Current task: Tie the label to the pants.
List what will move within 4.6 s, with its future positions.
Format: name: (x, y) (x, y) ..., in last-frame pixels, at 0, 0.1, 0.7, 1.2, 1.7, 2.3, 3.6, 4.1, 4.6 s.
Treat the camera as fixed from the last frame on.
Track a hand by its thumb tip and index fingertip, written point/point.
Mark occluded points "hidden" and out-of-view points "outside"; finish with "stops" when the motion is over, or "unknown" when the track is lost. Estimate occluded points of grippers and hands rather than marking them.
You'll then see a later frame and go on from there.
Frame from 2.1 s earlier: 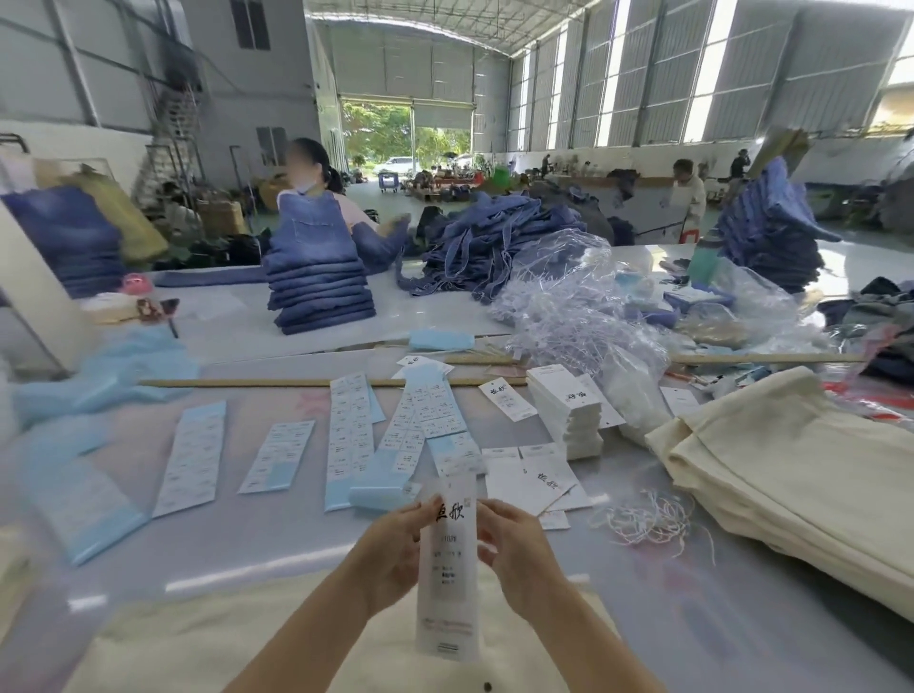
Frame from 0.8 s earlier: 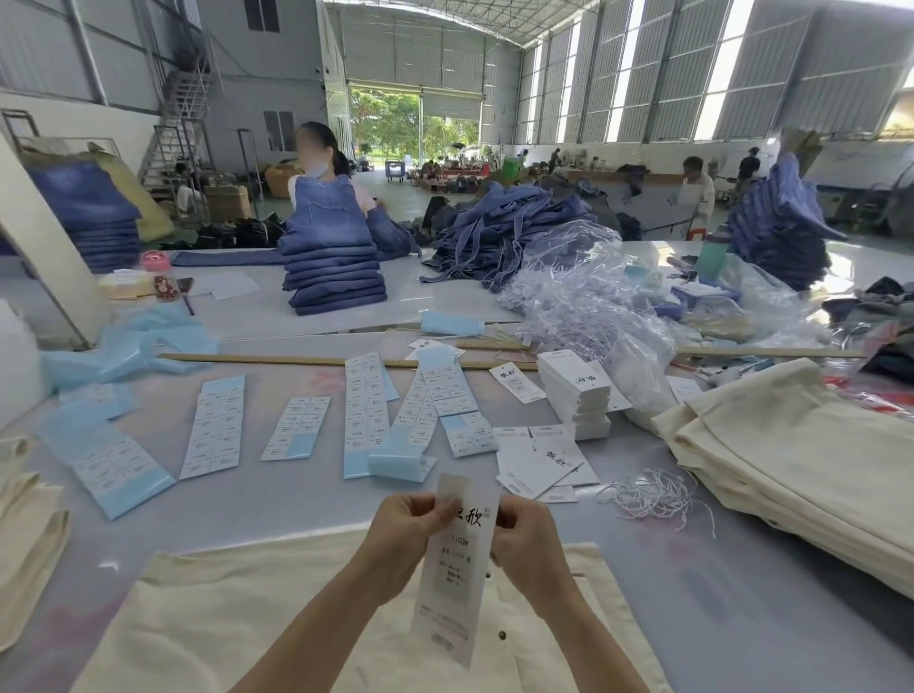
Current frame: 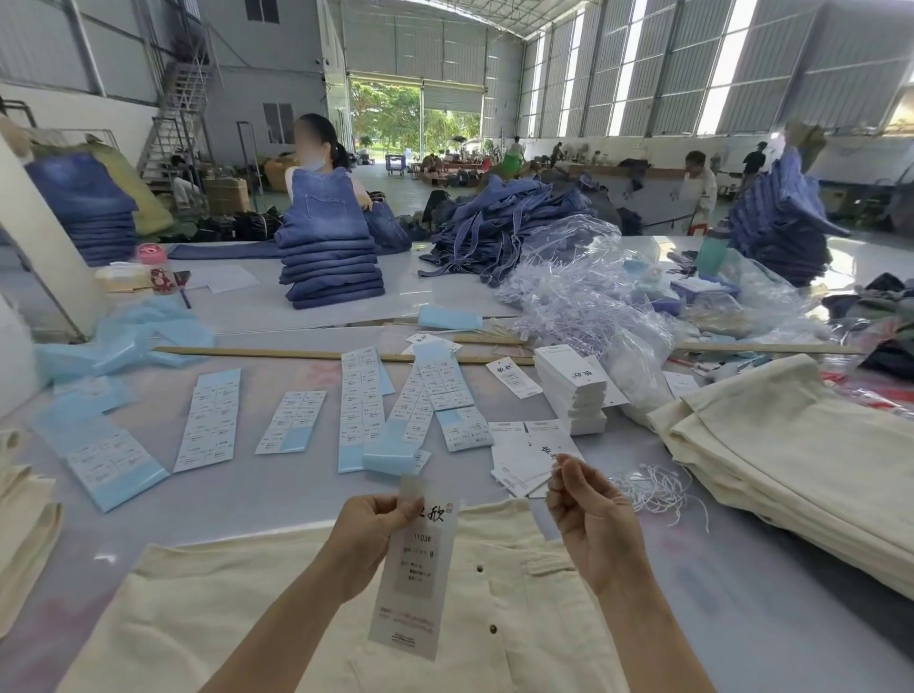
white hang tag: (416, 569) (421, 575) (438, 614) (457, 643) (483, 673) (470, 646) hidden (426, 598) (479, 598)
white tag string: (550, 464) (550, 476) (534, 529) (521, 571) (538, 603) (533, 621) (566, 573) (547, 568) (538, 566)
cream pants: (350, 622) (350, 622) (350, 622) (350, 622) (350, 622) (350, 622) (421, 564) (415, 558) (408, 553)
left hand: (422, 503)/(431, 510) (436, 509)/(443, 520) (475, 542)/(474, 544) (497, 583)/(496, 575) (525, 621)/(529, 602) (507, 589)/(508, 590) (564, 558)/(545, 545) (543, 551)/(540, 553) (535, 544)/(534, 545)
right hand: (561, 469)/(553, 461) (561, 462)/(551, 458) (477, 550)/(471, 547) (502, 597)/(519, 568) (528, 623)/(535, 604) (545, 631)/(543, 636) (564, 583)/(567, 575) (544, 563)/(540, 577) (546, 562)/(537, 575)

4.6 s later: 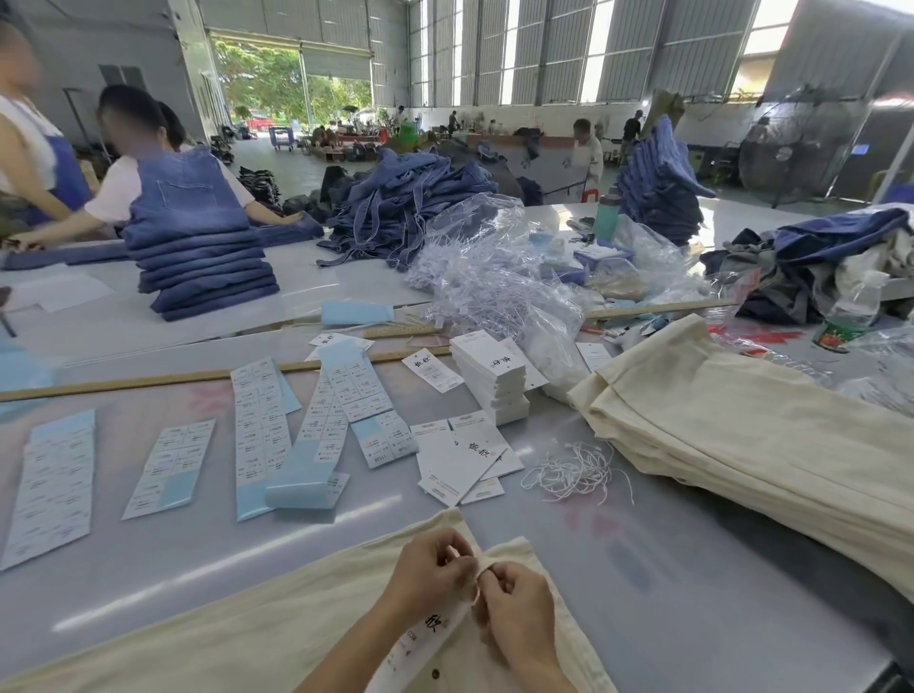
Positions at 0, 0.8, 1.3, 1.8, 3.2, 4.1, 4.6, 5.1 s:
white hang tag: (417, 640) (417, 638) (426, 635) hidden (496, 646) (489, 669) (419, 632) (415, 678)
white tag string: (477, 586) (467, 544) (477, 545) (478, 553) (468, 571) hidden hidden hidden
cream pants: (321, 629) (284, 652) (284, 652) (284, 652) (284, 652) outside outside outside
left hand: (471, 562)/(470, 565) (458, 549)/(461, 540) (471, 549)/(464, 530) (472, 551)/(451, 530) (479, 555)/(448, 546) (349, 688)/(342, 676) outside outside
right hand: (485, 579)/(477, 598) (473, 545)/(469, 536) (477, 552)/(474, 544) (483, 550)/(480, 543) (476, 561)/(474, 558) (468, 650)/(487, 589) (463, 648)/(469, 645) (430, 632)/(448, 579)

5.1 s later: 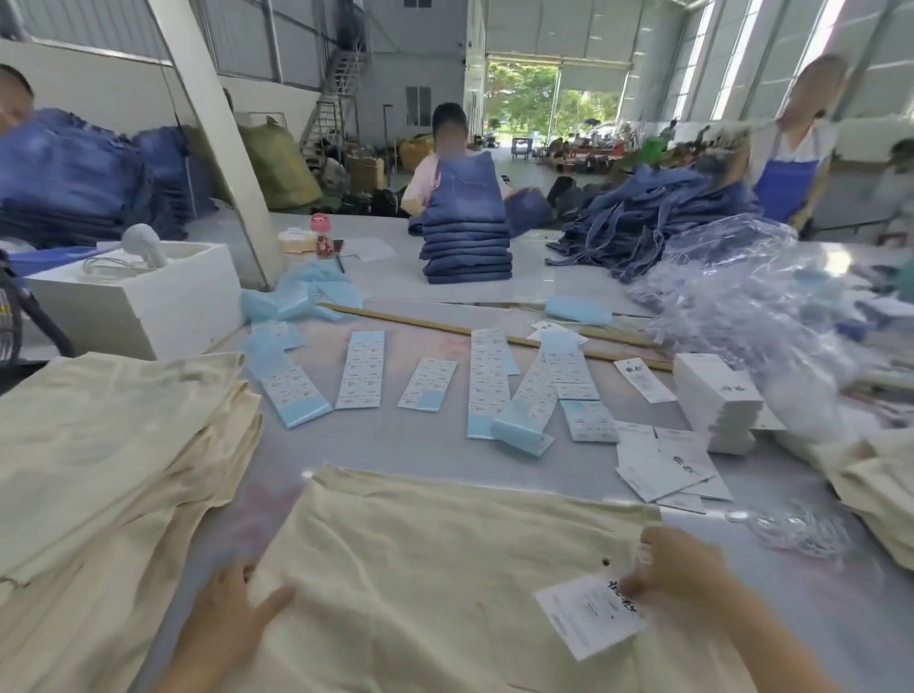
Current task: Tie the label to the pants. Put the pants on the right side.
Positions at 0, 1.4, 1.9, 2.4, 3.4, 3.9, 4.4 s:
white hang tag: (588, 614) hidden hidden outside hidden hidden hidden
cream pants: (457, 593) hidden hidden outside outside (860, 485) (860, 485)

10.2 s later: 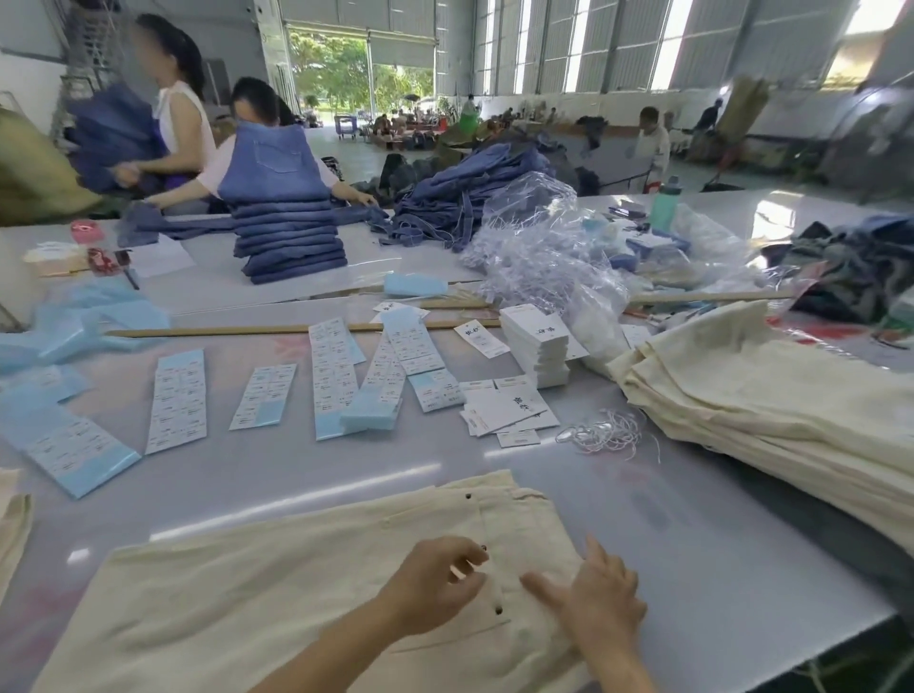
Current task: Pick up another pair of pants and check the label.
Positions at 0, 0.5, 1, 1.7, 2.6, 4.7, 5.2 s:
cream pants: (328, 600) (346, 566) (359, 560) (352, 562) (333, 567) (336, 554) (336, 554)
left hand: (480, 572)/(485, 559) (507, 512)/(512, 554) (481, 553)/(500, 550) (484, 517)/(505, 545) (496, 579)/(504, 552) unknown
right hand: (520, 566)/(596, 528) (518, 573)/(539, 515) (475, 612)/(504, 609) (528, 563)/(533, 560) (544, 560)/(523, 542) unknown

